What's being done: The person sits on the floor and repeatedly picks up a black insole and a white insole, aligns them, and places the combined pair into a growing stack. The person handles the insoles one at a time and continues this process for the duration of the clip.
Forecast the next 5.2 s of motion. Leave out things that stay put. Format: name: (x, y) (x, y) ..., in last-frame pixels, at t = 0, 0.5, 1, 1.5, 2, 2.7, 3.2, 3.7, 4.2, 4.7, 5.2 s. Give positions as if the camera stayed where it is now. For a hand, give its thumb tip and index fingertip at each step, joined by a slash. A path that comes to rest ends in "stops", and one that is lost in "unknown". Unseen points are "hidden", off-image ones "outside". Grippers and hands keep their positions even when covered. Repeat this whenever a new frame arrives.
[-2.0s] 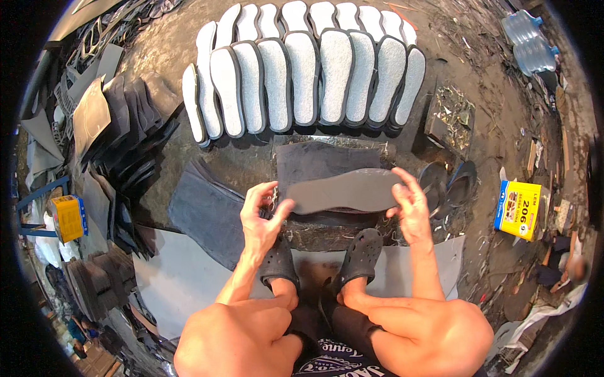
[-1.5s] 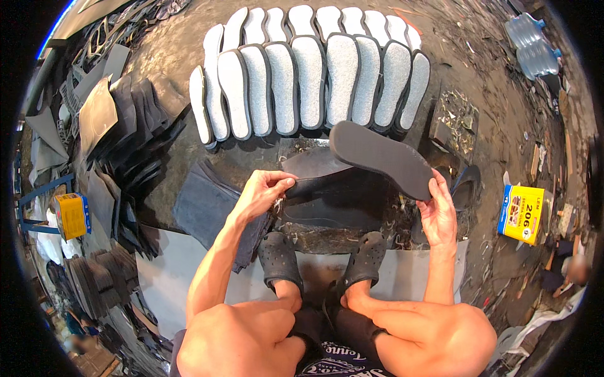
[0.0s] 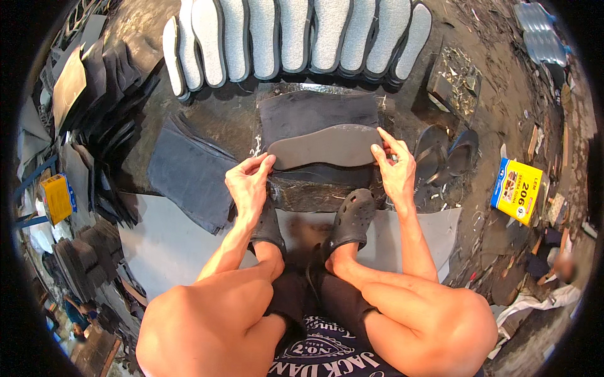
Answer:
black and white insole: (324, 148) (323, 149) (310, 149) (328, 150) stops
black and white insole: outside outside outside outside outside outside (329, 57) hidden (331, 183) (455, 125) (375, 121)
black and white insole: outside outside outside outside outside outside (411, 67) (460, 165) stops
black and white insole: outside outside outside outside outside outside (451, 63) (471, 178) stops
left hand: (271, 157)/(265, 154) (273, 156)/(266, 157) (278, 155)/(269, 152) outside outside outside (288, 111)/(301, 110) unknown
right hand: (373, 147)/(378, 130) (367, 149)/(376, 135) (329, 127)/(337, 94) (370, 142)/(383, 114) (377, 141)/(385, 121) (345, 129)/(375, 90) (440, 126)/(440, 109) (454, 189)/(444, 184) (411, 163)/(398, 138) (490, 178)/(488, 153) (427, 144)/(430, 128)

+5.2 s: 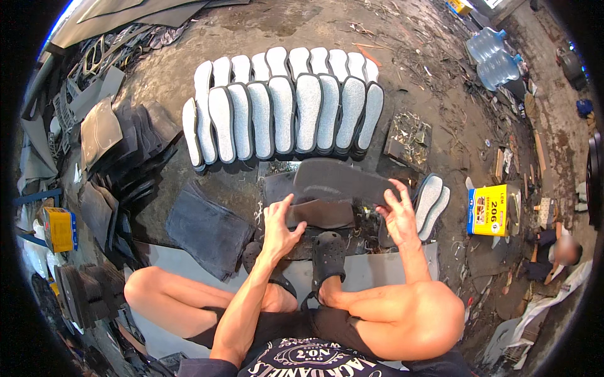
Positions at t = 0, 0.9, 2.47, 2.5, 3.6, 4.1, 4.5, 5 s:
black and white insole: (321, 214) (321, 214) (82, 224) (82, 224) hidden hidden hidden hidden
black and white insole: (344, 183) (307, 192) (81, 213) (81, 213) hidden hidden hidden hidden
dark rubber sheet: (283, 191) (283, 191) (80, 217) (77, 206) hidden hidden hidden hidden
dark rubber sheet: (208, 231) (208, 231) (208, 231) (208, 231) (208, 231) (211, 231) (219, 233) (281, 259)
left hand: (301, 223)/(289, 197) (269, 205)/(260, 198) (99, 237)/(92, 239) (94, 234)/(88, 234) (179, 221)/(170, 214) (178, 221)/(176, 217) (228, 255)/(230, 247) (204, 243)/(204, 223)
right hand: (386, 193)/(388, 181) (344, 193)/(349, 183) (341, 198)/(335, 197) (340, 200)/(335, 200) (315, 217)/(310, 217) (312, 219)/(309, 219) (290, 247)/(281, 219) (318, 253)/(302, 245)

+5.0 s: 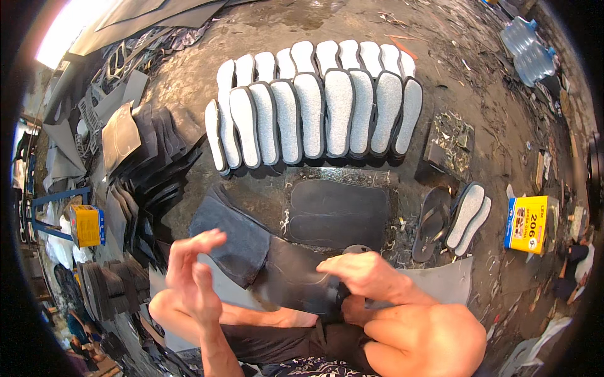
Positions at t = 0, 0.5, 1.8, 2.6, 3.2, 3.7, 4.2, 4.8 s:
black and white insole: (244, 127) (244, 127) (235, 124) (183, 121) (388, 198) (381, 177) (350, 214) (349, 219)
dark rubber sheet: (300, 278) (347, 194) (341, 207) (341, 207) (341, 207) (341, 198) stops
left hand: (209, 267)/(215, 241) (285, 205)/(297, 197) (252, 149)/(220, 150) (188, 132)/(198, 133) (308, 243)/(311, 221) (309, 211)/(310, 209) (307, 225)/(301, 221) (308, 231)/(301, 227)
right hand: (342, 273)/(324, 265) (381, 219)/(379, 214) (307, 180)/(301, 155) (279, 155)/(277, 132) (427, 213)/(424, 203) (424, 203)/(421, 188) (393, 210)/(394, 197) (389, 214)/(391, 200)

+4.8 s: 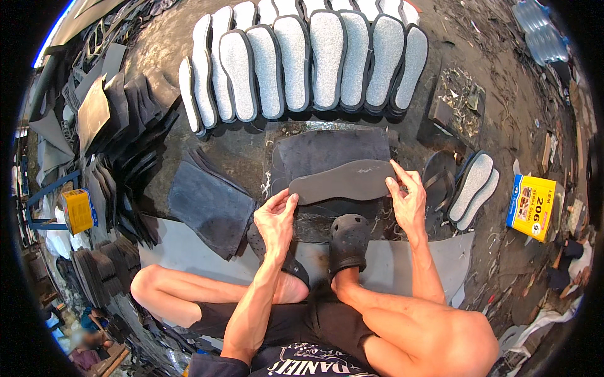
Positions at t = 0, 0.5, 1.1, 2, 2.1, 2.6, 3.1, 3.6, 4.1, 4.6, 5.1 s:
black and white insole: (471, 187) (471, 187) (471, 187) (471, 187) (469, 182) (477, 191) (390, 169) (334, 151) (335, 149) (332, 150) (329, 164)
black and white insole: (343, 182) (342, 181) (340, 182) (339, 182) (339, 182) (339, 182) (339, 182) (339, 182) (339, 182) (339, 182) (338, 203)
dark rubber sheet: (332, 156) (332, 156) (332, 156) (332, 156) (332, 156) (332, 156) (332, 156) (332, 156) (332, 156) (332, 156) (331, 187)
left hand: (295, 195)/(288, 190) (294, 196)/(287, 190) (294, 195)/(290, 192) (294, 188)/(290, 175) (314, 199)/(309, 173) (304, 203)/(306, 171) (310, 205)/(290, 160) (288, 175)/(275, 166) (288, 171)/(278, 162) (290, 169)/(283, 172) (283, 183)/(277, 172)
right hand: (388, 179)/(392, 162) (386, 178)/(390, 161) (383, 177)/(391, 162) (447, 201)/(476, 199) (443, 199)/(470, 198) (451, 209)/(479, 206) (405, 211)/(411, 182) (380, 151)/(385, 137) (381, 149)/(386, 135) (378, 147)/(392, 137) (395, 155)/(395, 149)

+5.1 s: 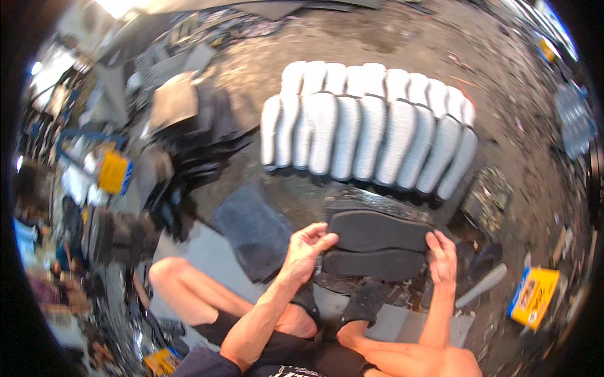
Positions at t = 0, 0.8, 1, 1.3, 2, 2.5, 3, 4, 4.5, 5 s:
black and white insole: (482, 286) (482, 286) (482, 286) (482, 286) (482, 286) (482, 286) (482, 286) (441, 262) (443, 271) (443, 271)
black and white insole: (321, 134) (321, 134) (321, 134) (321, 134) (321, 134) (321, 134) (321, 134) (321, 134) (328, 131) (273, 100)
dark rubber sheet: (376, 250) (162, 175) hidden hidden hidden hidden hidden hidden hidden hidden
dark rubber sheet: (253, 229) (253, 229) (253, 229) (265, 231) (307, 270) (351, 317) (386, 230) (387, 235) stops
left hand: (338, 235)/(335, 225) (185, 191)/(179, 177) (235, 215)/(223, 201) (234, 213)/(231, 211) (307, 304)/(307, 300) (372, 350)/(371, 342) (342, 238)/(328, 218) (330, 204)/(312, 188) (333, 166)/(309, 148) (265, 132)/(270, 130)
right hand: (430, 237)/(430, 232) (400, 252)/(394, 251) (397, 256)/(391, 255) (387, 258)/(383, 257) (354, 295)/(338, 281) (383, 317)/(364, 308) (409, 252)/(409, 244) (431, 287)/(458, 272) (356, 201)/(357, 177) (365, 167)/(367, 146)

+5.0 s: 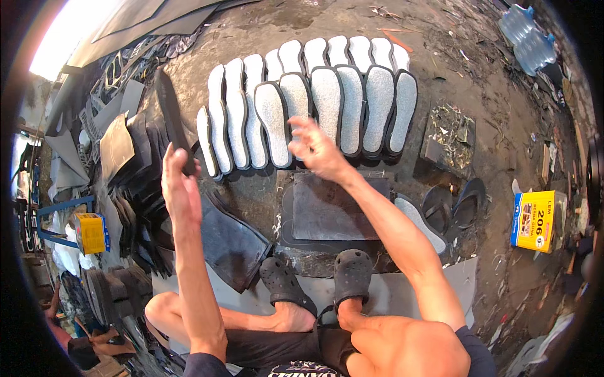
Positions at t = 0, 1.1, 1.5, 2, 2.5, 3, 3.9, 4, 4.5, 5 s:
black and white insole: (421, 224) (421, 224) (421, 224) (421, 224) (421, 224) (421, 224) (421, 224) (417, 227) (441, 198) (334, 199)
black and white insole: (174, 120) (415, 164) (366, 198) (335, 217) (335, 224) stops
left hand: (181, 152)/(188, 148) (294, 197)/(299, 201) (296, 234)/(294, 221) (288, 214)/(287, 209) (295, 226)/(290, 220) (294, 226)/(289, 220) (295, 226)/(286, 226) (291, 226)/(282, 225) (326, 243)/(318, 208) (294, 210)/(282, 200)
right hand: (295, 148)/(292, 125) (460, 200)/(461, 180) (416, 208)/(418, 192) (385, 219)/(387, 204) (383, 229)/(388, 212) (382, 229)/(386, 212) (379, 227)/(398, 217) (397, 232)/(417, 213) (448, 243)/(448, 225) (377, 198)/(383, 185)

